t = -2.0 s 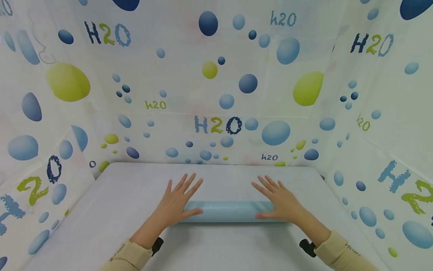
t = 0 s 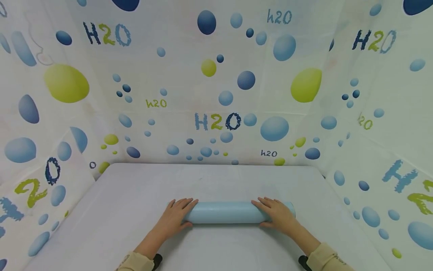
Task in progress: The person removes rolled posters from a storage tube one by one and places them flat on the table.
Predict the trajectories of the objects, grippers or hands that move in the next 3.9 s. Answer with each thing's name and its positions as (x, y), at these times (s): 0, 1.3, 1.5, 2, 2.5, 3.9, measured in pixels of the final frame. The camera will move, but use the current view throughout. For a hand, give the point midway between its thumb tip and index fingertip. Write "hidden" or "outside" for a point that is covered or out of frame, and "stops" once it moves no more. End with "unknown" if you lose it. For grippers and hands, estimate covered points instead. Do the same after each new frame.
light blue storage tube: (231, 212) (244, 198) (248, 198) (257, 200) (262, 201) (262, 200)
left hand: (190, 212) (207, 201) (210, 201) (219, 202) (224, 204) (224, 204)
right hand: (251, 213) (261, 198) (265, 198) (274, 199) (278, 200) (258, 203)

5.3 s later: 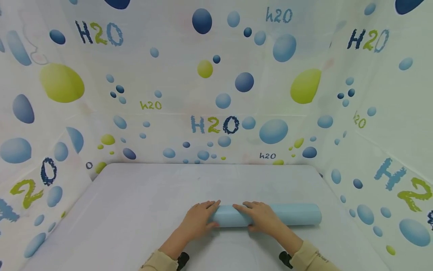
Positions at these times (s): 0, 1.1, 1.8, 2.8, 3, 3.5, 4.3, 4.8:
white-backed photo poster: hidden hidden hidden (187, 217) (185, 217) (181, 217) (176, 217) (175, 217)
left hand: (214, 212) (180, 208) (185, 215) (180, 217) (176, 217) (168, 216) (155, 215) (153, 213)

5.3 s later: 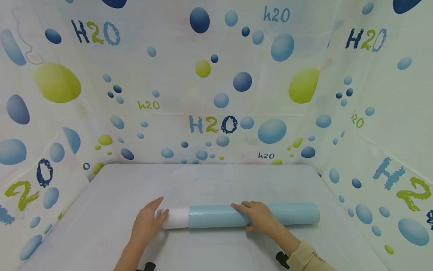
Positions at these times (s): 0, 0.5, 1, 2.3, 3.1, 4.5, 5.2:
light blue storage tube: (254, 215) (254, 216) (254, 215) (259, 216) (275, 218) (284, 223) (287, 223)
white-backed photo poster: (176, 218) (182, 217) (180, 217) (187, 218) (191, 218) (182, 216) (183, 218)
left hand: (160, 204) (181, 213) (183, 217) (180, 219) (177, 219) (168, 217) (170, 218)
right hand: (233, 217) (233, 217) (233, 217) (237, 218) (253, 220) (265, 216) (276, 210)

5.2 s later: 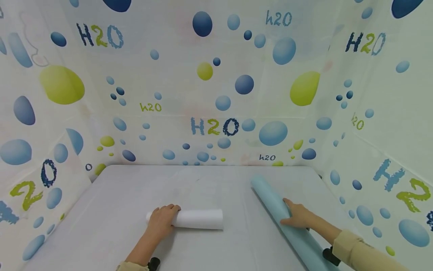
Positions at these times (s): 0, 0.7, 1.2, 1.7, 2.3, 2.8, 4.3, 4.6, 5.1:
light blue storage tube: (289, 224) (295, 222) (299, 221) stops
white-backed photo poster: (185, 219) (187, 220) (187, 220) (190, 220) (198, 221) (204, 222) (211, 222) stops
left hand: (172, 219) (173, 220) (173, 220) (176, 220) (183, 221) (187, 222) (204, 229) stops

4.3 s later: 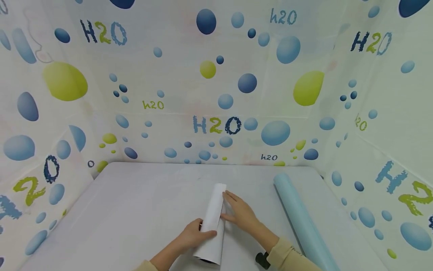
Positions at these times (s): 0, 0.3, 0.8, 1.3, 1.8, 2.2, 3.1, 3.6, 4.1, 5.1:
white-backed photo poster: (213, 222) (215, 220) (213, 222) (211, 223) (211, 224) (208, 225) (202, 229) (202, 229) (202, 225) (219, 227)
left hand: (206, 229) (210, 227) (208, 227) (203, 209) (223, 213) (204, 210) (189, 234) (188, 234) (186, 229) (186, 230)
right hand: (217, 205) (215, 207) (208, 214) (204, 221) (205, 218) (198, 223) (192, 233) (195, 234) (205, 227) (243, 227)

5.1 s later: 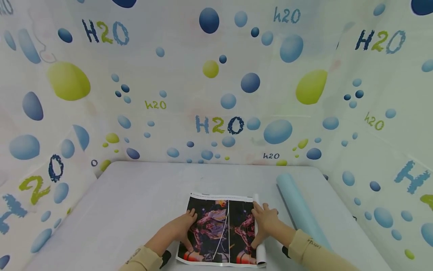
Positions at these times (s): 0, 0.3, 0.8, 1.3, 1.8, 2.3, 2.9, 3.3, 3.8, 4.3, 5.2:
white-backed photo poster: (223, 229) (230, 231) (231, 232) (230, 231) (231, 232) (230, 232) (229, 227) (230, 223) (227, 215) (225, 219) (229, 222)
right hand: (248, 228) (259, 230) (265, 231) (267, 231) (267, 232) (267, 232) (264, 234) (257, 242) (241, 248) (237, 256) (234, 205)

